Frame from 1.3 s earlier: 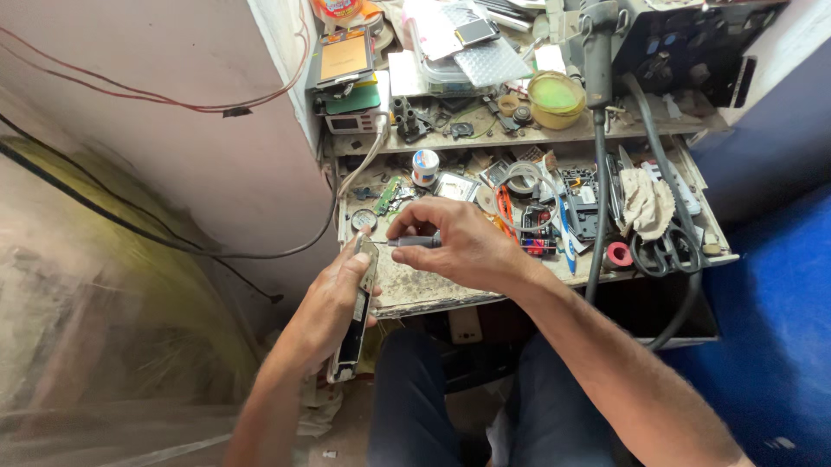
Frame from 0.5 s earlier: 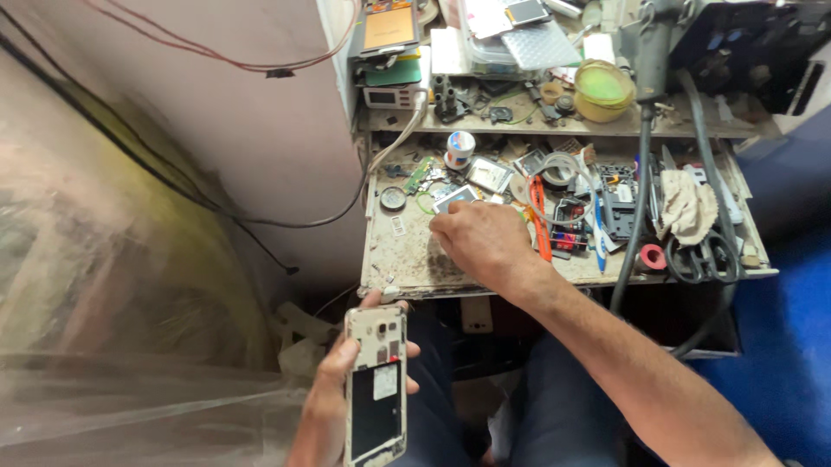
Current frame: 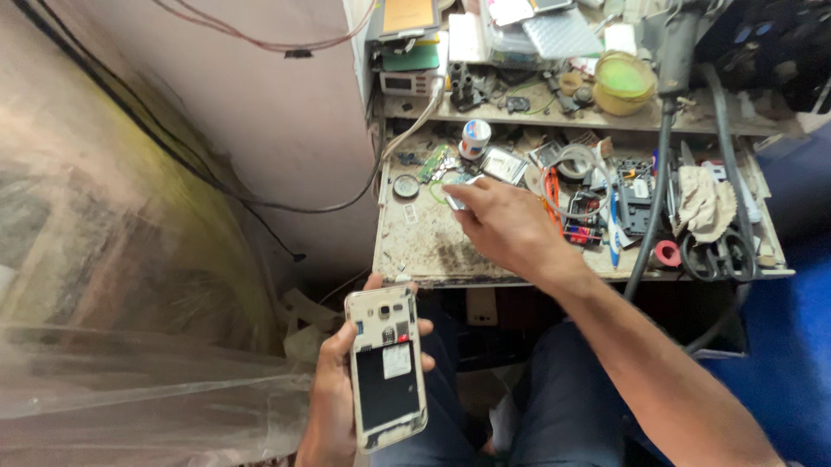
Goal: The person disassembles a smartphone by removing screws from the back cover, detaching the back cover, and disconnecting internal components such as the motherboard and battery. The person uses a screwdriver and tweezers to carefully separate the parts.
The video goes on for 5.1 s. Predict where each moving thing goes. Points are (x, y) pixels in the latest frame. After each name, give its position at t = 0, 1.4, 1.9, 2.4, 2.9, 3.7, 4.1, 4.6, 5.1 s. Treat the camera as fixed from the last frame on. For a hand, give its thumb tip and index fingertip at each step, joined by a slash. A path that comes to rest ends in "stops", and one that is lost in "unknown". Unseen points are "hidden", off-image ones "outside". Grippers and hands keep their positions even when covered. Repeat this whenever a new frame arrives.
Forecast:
gold smartphone with open back: (386, 368) (403, 358) (399, 318) (398, 239) (403, 229) (394, 234) (366, 330) (381, 324) (397, 328)
small grey precision screwdriver: hidden (431, 358) (448, 309) (441, 215) (458, 200) (480, 202) (475, 222) (470, 249) (464, 299)
small red memory card: (403, 337) (417, 330) hidden hidden hidden hidden (381, 296) (393, 291) (412, 296)
left hand: (346, 322)/(382, 276) (351, 320)/(408, 289) (376, 277)/(405, 255) (394, 175)/(417, 187) (400, 162)/(426, 190) (371, 168)/(412, 182) (306, 274)/(377, 259) (336, 286)/(389, 254) (358, 283)/(408, 258)
right hand: (455, 212)/(448, 192) (420, 367)/(412, 345) (436, 332)/(428, 298) (439, 214)/(429, 191) (442, 204)/(431, 176) (470, 208)/(461, 195) (445, 214)/(457, 212) (465, 266)/(461, 239) (449, 307)/(439, 287)

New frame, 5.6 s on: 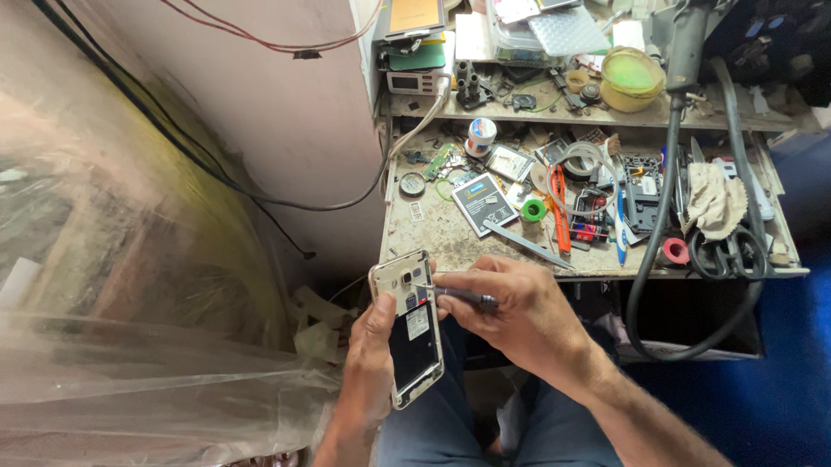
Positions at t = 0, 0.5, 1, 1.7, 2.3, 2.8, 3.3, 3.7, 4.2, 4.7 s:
gold smartphone with open back: (409, 330) (414, 316) (421, 274) (419, 260) (372, 295) (363, 309) (574, 372) (611, 401) (603, 390) (609, 386)
small grey precision screwdriver: (462, 296) (441, 286) (474, 237) (459, 219) (476, 214) (488, 206) (622, 396) (634, 409) (649, 425) (658, 418)
thin black power cord with plug: (188, 136) (188, 136) (188, 136) (188, 136) (188, 136) (188, 136) (188, 136) (174, 137) (165, 192) (149, 245)
small red memory card: (422, 301) hidden hidden hidden (386, 266) (377, 277) hidden hidden hidden hidden
left hand: (383, 291)/(426, 271) (408, 298)/(425, 280) (417, 220)/(448, 230) (413, 205)/(441, 223) (348, 246)/(387, 240) (329, 268)/(375, 254) (291, 259)/(290, 246) (258, 194)/(245, 188) (317, 321)/(305, 326) (276, 371)/(299, 366)
right hand: (444, 306)/(437, 281) (449, 293)/(447, 289) (460, 244)/(462, 206) (457, 225)/(456, 211) (468, 217)/(466, 216) (459, 204)/(457, 196) (597, 397)/(578, 383) (612, 418)/(589, 404) (625, 424)/(600, 412) (642, 424)/(611, 403)

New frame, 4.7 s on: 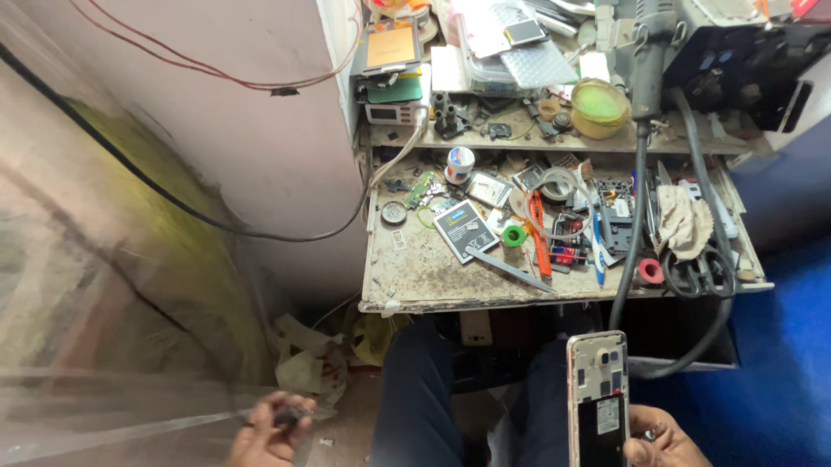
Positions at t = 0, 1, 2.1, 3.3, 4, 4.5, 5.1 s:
gold smartphone with open back: (599, 405) hidden hidden (465, 343) (432, 345) stops
small grey precision screwdriver: (648, 435) hidden hidden (531, 372) (508, 336) (507, 340) (511, 333)
thin black power cord with plug: (130, 285) outside outside (73, 135) stops
small red memory card: hidden hidden hidden (487, 314) (447, 318) stops
left hand: (264, 406)/(288, 399) outside outside (455, 343)/(469, 312) (440, 365)/(437, 320) stops
right hand: (633, 442)/(601, 422) (518, 233)/(529, 225) (523, 238)/(530, 234) (492, 365)/(481, 368) (499, 344)/(503, 320) stops

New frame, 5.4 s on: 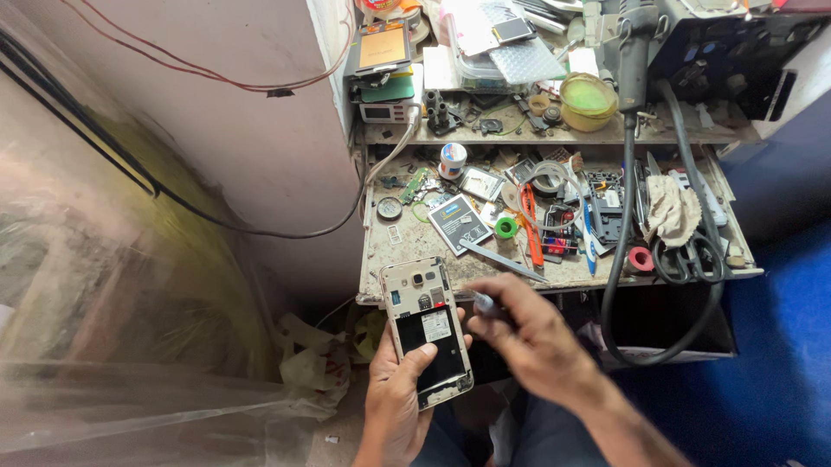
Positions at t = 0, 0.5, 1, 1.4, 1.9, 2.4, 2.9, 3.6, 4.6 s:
gold smartphone with open back: (427, 332) (415, 327) (410, 324) (404, 320) (406, 310) (406, 313) (388, 323) (399, 321) (404, 301)
small grey precision screwdriver: (486, 305) (454, 334) (449, 337) (448, 326) (463, 321) (477, 296) (486, 204) (473, 300) (462, 295)
small red memory card: (439, 302) (434, 303) (428, 304) (424, 304) (434, 271) (443, 243) (450, 219) stops
left hand: (433, 347)/(430, 306) (426, 344)/(414, 302) (422, 342)/(410, 299) (422, 342)/(406, 304) (428, 343)/(413, 309) (421, 334)/(400, 295) (401, 340)/(384, 294) (409, 341)/(400, 302) (409, 332)/(402, 289)
right hand: (469, 322)/(462, 295) (439, 332)/(432, 298) (436, 329)/(431, 296) (426, 320)/(432, 295) (422, 311)/(425, 298) (442, 297)/(445, 297) (470, 211)/(484, 199) (462, 309)/(464, 288) (447, 308)/(456, 287)

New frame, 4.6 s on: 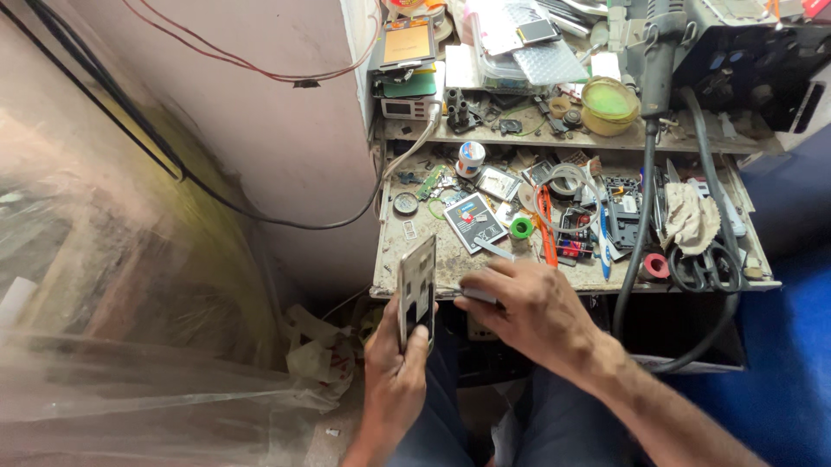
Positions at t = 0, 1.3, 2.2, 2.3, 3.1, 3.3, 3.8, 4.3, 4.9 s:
gold smartphone with open back: (417, 298) (413, 239) (381, 257) (378, 257) (390, 261) (389, 261) (391, 259) (417, 243) (417, 190)
small grey precision screwdriver: (475, 294) (482, 223) (471, 204) (478, 202) (440, 337) (440, 339) (442, 335) (451, 320) (462, 257)
left hand: (420, 329)/(415, 286) (419, 262)/(415, 212) (325, 251)/(385, 226) (325, 250)/(386, 226) (346, 253)/(396, 229) (348, 255)/(397, 231) (355, 256)/(398, 230) (404, 235)/(409, 200) (412, 176)/(406, 145)
right hand: (460, 306)/(470, 286) (470, 236)/(465, 218) (451, 207)/(451, 203) (455, 202)/(454, 198) (427, 347)/(424, 322) (423, 348)/(420, 321) (427, 345)/(426, 321) (443, 333)/(447, 316) (447, 276)/(442, 236)

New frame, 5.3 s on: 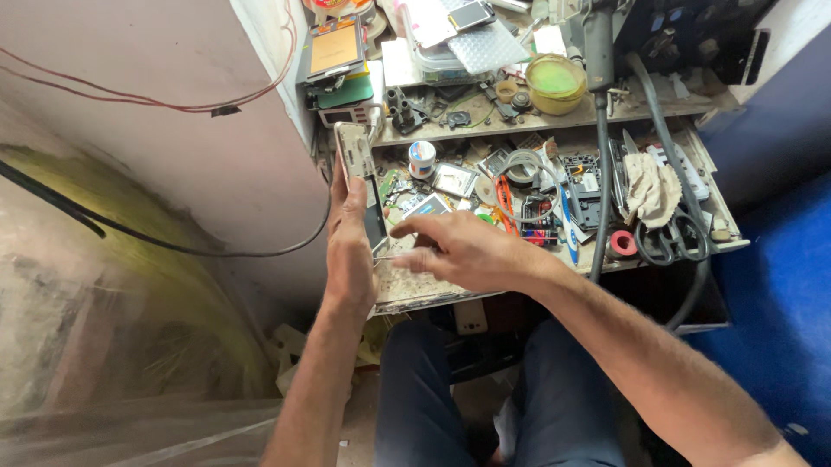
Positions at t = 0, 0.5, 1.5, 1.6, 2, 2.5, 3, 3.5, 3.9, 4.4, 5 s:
gold smartphone with open back: (365, 192) (361, 198) (318, 268) (323, 264) (324, 263) (327, 262) (338, 259) (364, 182) (363, 180) (365, 183) (360, 188)
small grey precision screwdriver: (415, 257) (424, 249) (425, 301) (417, 321) (411, 327) (413, 325) (409, 322) (416, 252) (415, 244) (420, 237) (439, 233)
left hand: (352, 183)/(346, 148) (351, 184)/(346, 148) (284, 272)/(307, 229) (287, 269)/(318, 229) (289, 268)/(324, 228) (297, 266)/(322, 227) (323, 261)/(332, 220) (358, 177)/(349, 135) (357, 169)/(354, 135) (355, 175)/(351, 142) (350, 177)/(345, 143)
right hand: (399, 264)/(395, 235) (409, 266)/(401, 246) (415, 321)/(408, 291) (411, 338)/(403, 312) (397, 338)/(392, 316) (401, 336)/(392, 314) (396, 332)/(393, 312) (400, 259)/(398, 236) (399, 251)/(395, 230) (400, 248)/(397, 234) (415, 245)/(412, 230)

